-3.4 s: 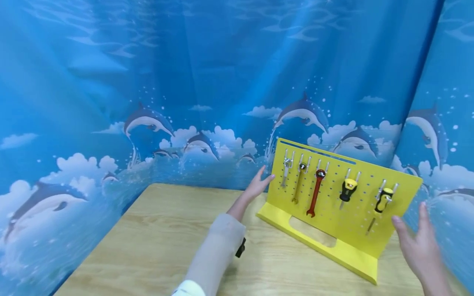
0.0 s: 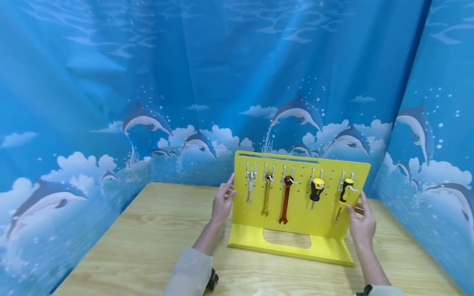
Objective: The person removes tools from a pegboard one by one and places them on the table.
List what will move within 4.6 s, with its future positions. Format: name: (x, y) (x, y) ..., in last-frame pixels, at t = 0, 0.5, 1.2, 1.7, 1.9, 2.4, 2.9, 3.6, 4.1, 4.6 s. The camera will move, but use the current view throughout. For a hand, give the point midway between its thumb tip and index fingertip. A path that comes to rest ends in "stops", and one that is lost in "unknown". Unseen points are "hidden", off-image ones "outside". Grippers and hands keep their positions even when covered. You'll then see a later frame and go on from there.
yellow pegboard stand: (295, 209) (283, 208) (267, 207) (256, 207) (251, 207) (239, 206) (231, 206) (219, 206) (213, 207) (208, 208)
small silver wrench: (250, 187) (239, 189) (223, 190) (212, 190) (207, 189) (196, 189) (188, 189) (176, 190) (169, 189) (165, 190)
gold wrench: (267, 195) (255, 196) (240, 196) (229, 196) (225, 196) (214, 196) (205, 196) (193, 196) (187, 196) (182, 197)
left hand: (234, 183) (222, 185) (205, 186) (194, 187) (190, 186) (179, 186) (170, 185) (158, 185) (152, 186) (147, 187)
right hand: (356, 198) (344, 197) (326, 195) (315, 195) (310, 194) (298, 193) (289, 193) (278, 195) (272, 196) (268, 196)

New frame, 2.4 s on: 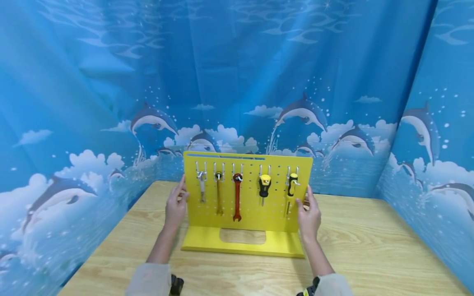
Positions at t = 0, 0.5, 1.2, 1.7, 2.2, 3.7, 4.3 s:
yellow pegboard stand: (245, 204) (237, 204) (225, 204) (219, 205) (214, 206) stops
small silver wrench: (202, 187) (194, 187) (182, 188) (175, 188) (171, 188) stops
gold wrench: (219, 194) (211, 194) (199, 194) (193, 194) (188, 195) stops
left hand: (185, 184) (177, 184) (165, 183) (159, 184) (154, 185) (153, 186) (166, 186)
right hand: (303, 192) (294, 192) (283, 194) (278, 195) (273, 195) (206, 204) (175, 208)

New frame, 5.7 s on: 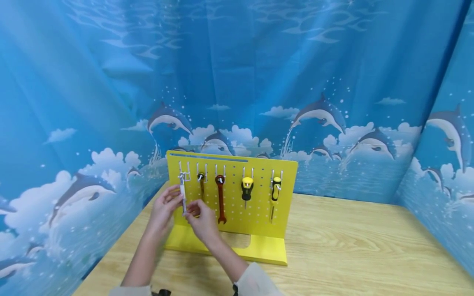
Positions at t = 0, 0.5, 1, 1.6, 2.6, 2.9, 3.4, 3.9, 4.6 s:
small silver wrench: (183, 194) (180, 196) (187, 199) (215, 213) (255, 230) (265, 233) (281, 237) (294, 240) (306, 242)
left hand: (181, 192) (178, 191) (185, 194) (213, 208) (253, 223) (263, 227) (280, 231) (294, 232) (305, 234)
right hand: (185, 211) (183, 214) (192, 219) (217, 232) (254, 247) (265, 251) (281, 255) (295, 257) (309, 257)

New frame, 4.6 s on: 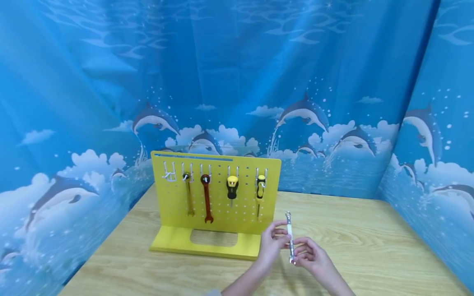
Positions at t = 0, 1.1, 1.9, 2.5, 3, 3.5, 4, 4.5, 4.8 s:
small silver wrench: (290, 238) (299, 243) (297, 246) stops
left hand: (289, 230) (298, 238) (297, 241) (296, 243) (295, 245) (295, 245) (296, 244) (300, 238) (293, 230)
right hand: (293, 252) (304, 257) (303, 257) (300, 259) (299, 260) (299, 259) (301, 258) (304, 246) (299, 237)

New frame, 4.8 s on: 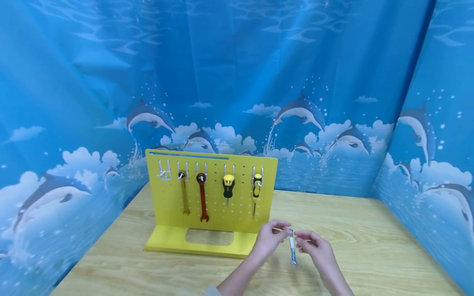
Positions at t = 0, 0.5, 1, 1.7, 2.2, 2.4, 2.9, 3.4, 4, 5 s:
gold wrench: (184, 193) (184, 193) (184, 193) (186, 196) (187, 200) (186, 201) (184, 205) (197, 210) (232, 219) (284, 229)
left hand: (289, 229) (229, 208) (181, 193) (183, 193) (184, 196) (183, 197) (183, 201) (195, 205) (229, 215) (283, 224)
right hand: (295, 236) (261, 225) (206, 215) (189, 215) (188, 219) (188, 221) (186, 227) (198, 232) (230, 241) (281, 250)

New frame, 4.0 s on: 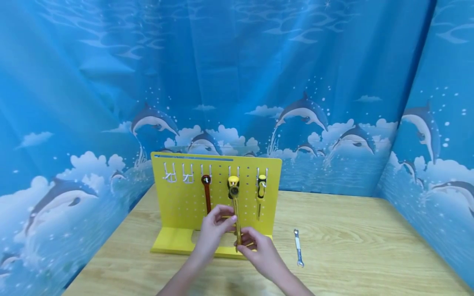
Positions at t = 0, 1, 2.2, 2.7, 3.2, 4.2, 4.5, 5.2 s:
gold wrench: (237, 220) (290, 229) (307, 237) (306, 245) (305, 246) (305, 249) stops
left hand: (235, 215) (289, 224) (305, 231) (305, 237) (304, 240) (304, 244) (305, 244) (308, 244)
right hand: (235, 242) (287, 251) (309, 256) (310, 261) (309, 258) (310, 260) stops

